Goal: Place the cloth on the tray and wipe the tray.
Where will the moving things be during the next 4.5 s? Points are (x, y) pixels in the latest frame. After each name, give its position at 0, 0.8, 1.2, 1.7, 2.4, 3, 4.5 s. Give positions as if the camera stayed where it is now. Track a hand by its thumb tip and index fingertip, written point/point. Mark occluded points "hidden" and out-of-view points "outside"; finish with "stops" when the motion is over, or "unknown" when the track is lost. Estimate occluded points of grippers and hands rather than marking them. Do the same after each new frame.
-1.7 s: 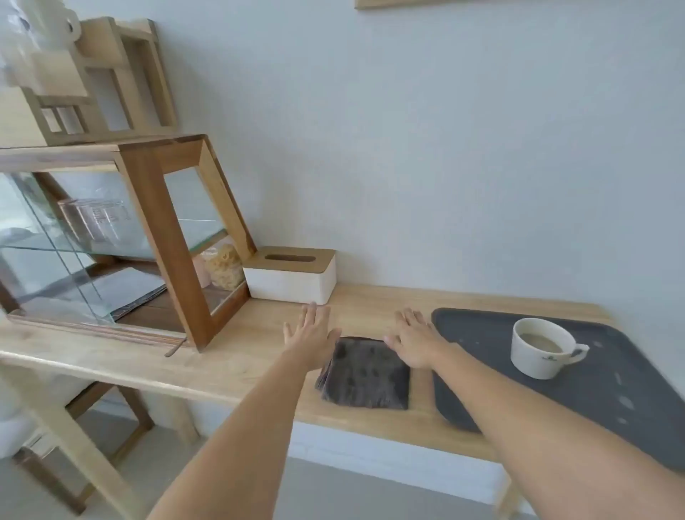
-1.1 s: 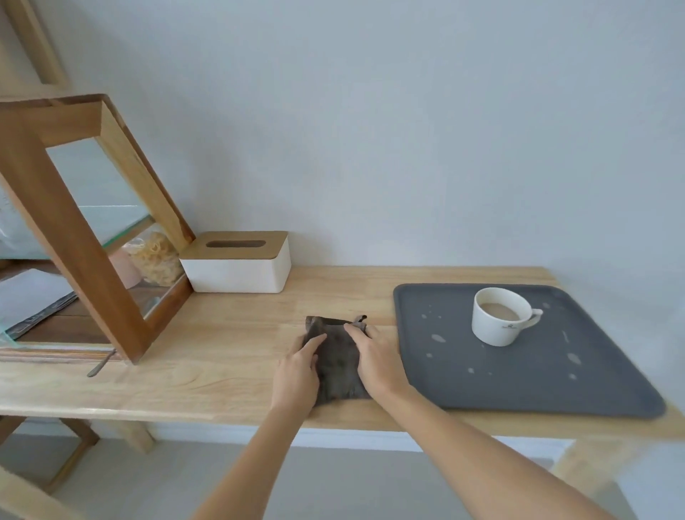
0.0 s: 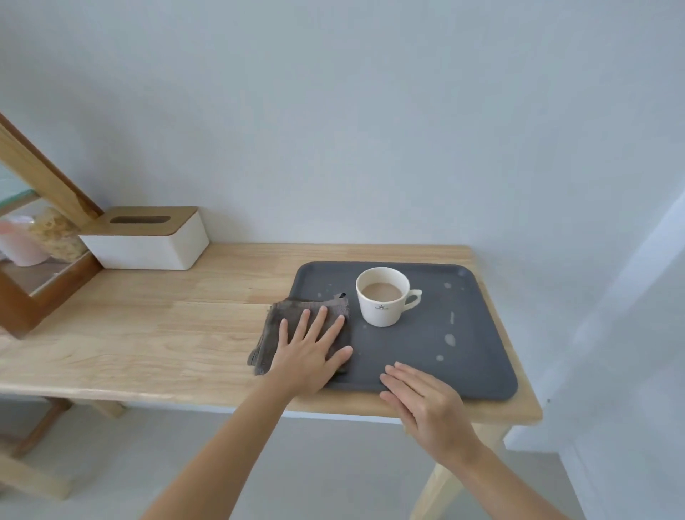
folded gray cloth: (303, 336) (307, 312) (307, 301) (302, 314) (278, 314) stops
white cup of coffee: (382, 297) (382, 297) (382, 297) (382, 297) (382, 297) (358, 272) (321, 267)
left hand: (351, 348)/(341, 313) (347, 326)/(342, 299) (345, 311)/(343, 286) (344, 334)/(341, 307) (376, 312)/(346, 257) (360, 288)/(348, 252) (304, 299)/(305, 285)
right hand: (385, 389)/(386, 378) (384, 385)/(383, 370) (385, 386)/(381, 372) (383, 384)/(382, 373) (400, 317)/(420, 282) (361, 291)/(366, 258) (355, 310)/(372, 274)

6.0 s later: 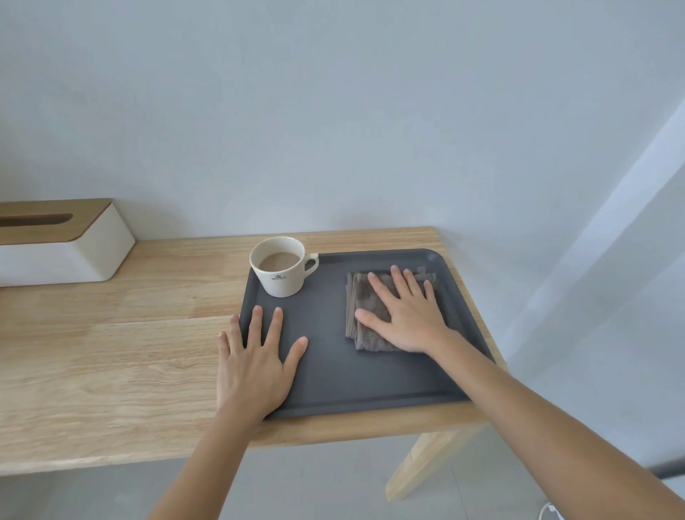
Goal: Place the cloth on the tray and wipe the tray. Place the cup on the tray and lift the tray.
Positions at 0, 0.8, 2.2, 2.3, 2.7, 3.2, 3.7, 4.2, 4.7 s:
folded gray cloth: (392, 311) (353, 330) (347, 352) (325, 347) (167, 334) (160, 372) (169, 361) stops
white cup of coffee: (279, 266) (279, 266) (279, 266) (279, 266) (279, 266) (279, 266) (279, 266) (311, 274) (353, 297)
left hand: (302, 340)/(276, 307) (289, 336)/(276, 305) (315, 349)/(297, 313) (304, 339)/(279, 305) (163, 322)/(116, 285) (164, 353)/(171, 321) (257, 288)/(242, 253) (309, 294)/(293, 257) (355, 323)/(331, 280)
right hand: (360, 311)/(372, 272) (323, 325)/(332, 287) (358, 306)/(363, 281) (334, 296)/(338, 268) (220, 280)/(228, 257) (179, 370)/(195, 335) (301, 284)/(326, 243) (324, 294)/(326, 262) (371, 318)/(372, 282)

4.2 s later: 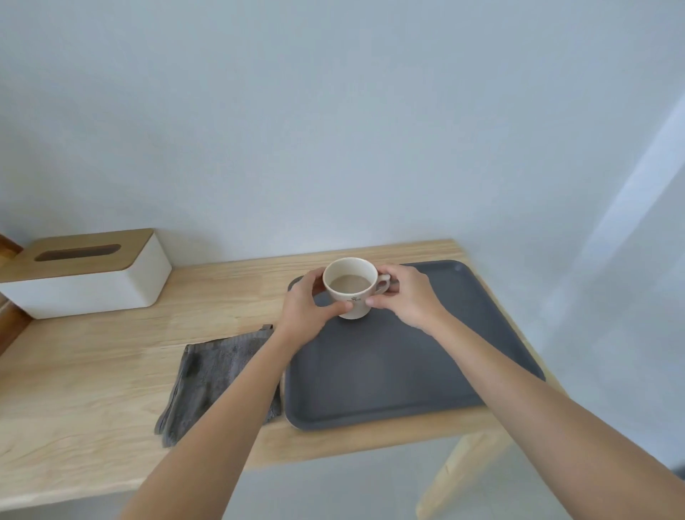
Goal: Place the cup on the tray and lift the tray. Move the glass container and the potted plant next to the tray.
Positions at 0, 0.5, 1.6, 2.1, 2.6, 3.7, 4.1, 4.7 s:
white cup of coffee: (351, 287) (393, 307) (451, 305) outside outside outside outside outside
dark gray tray: (398, 340) (398, 340) (451, 346) outside outside outside outside outside
left hand: (352, 306)/(333, 273) (400, 331)/(371, 292) (370, 308)/(353, 281) (613, 339)/(595, 304) outside outside outside unknown
right hand: (366, 306)/(365, 275) (413, 326)/(410, 292) (588, 343)/(572, 330) outside unknown

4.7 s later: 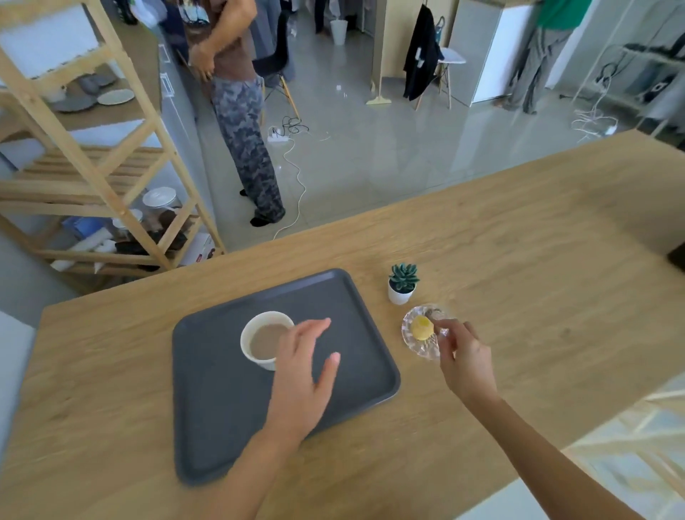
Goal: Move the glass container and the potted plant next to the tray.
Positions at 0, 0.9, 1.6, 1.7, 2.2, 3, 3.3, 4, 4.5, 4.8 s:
clear glass container with yellow piece: (427, 330) (431, 332) (350, 278) (307, 274) (102, 331) (84, 321) (71, 319) stops
small succulent in white pot: (402, 284) (402, 284) (402, 284) (402, 284) (402, 284) (402, 284) (402, 284) (402, 284) (405, 283) (375, 249)
left hand: (335, 351)/(330, 319) (450, 361)/(427, 305) (356, 316)/(333, 255) (309, 316)/(283, 253) (84, 366)/(56, 321) (77, 337)/(40, 311) (67, 326)/(6, 311) (358, 267)/(353, 245) (404, 289)/(401, 261) (370, 256)/(366, 226)
right hand: (445, 339)/(437, 327) (440, 359)/(454, 309) (375, 307)/(363, 255) (327, 304)/(311, 252) (112, 349)/(89, 309) (91, 328)/(84, 288) (95, 319)/(90, 277) (396, 251)/(393, 235) (420, 283)/(414, 267) (387, 247)/(379, 230)

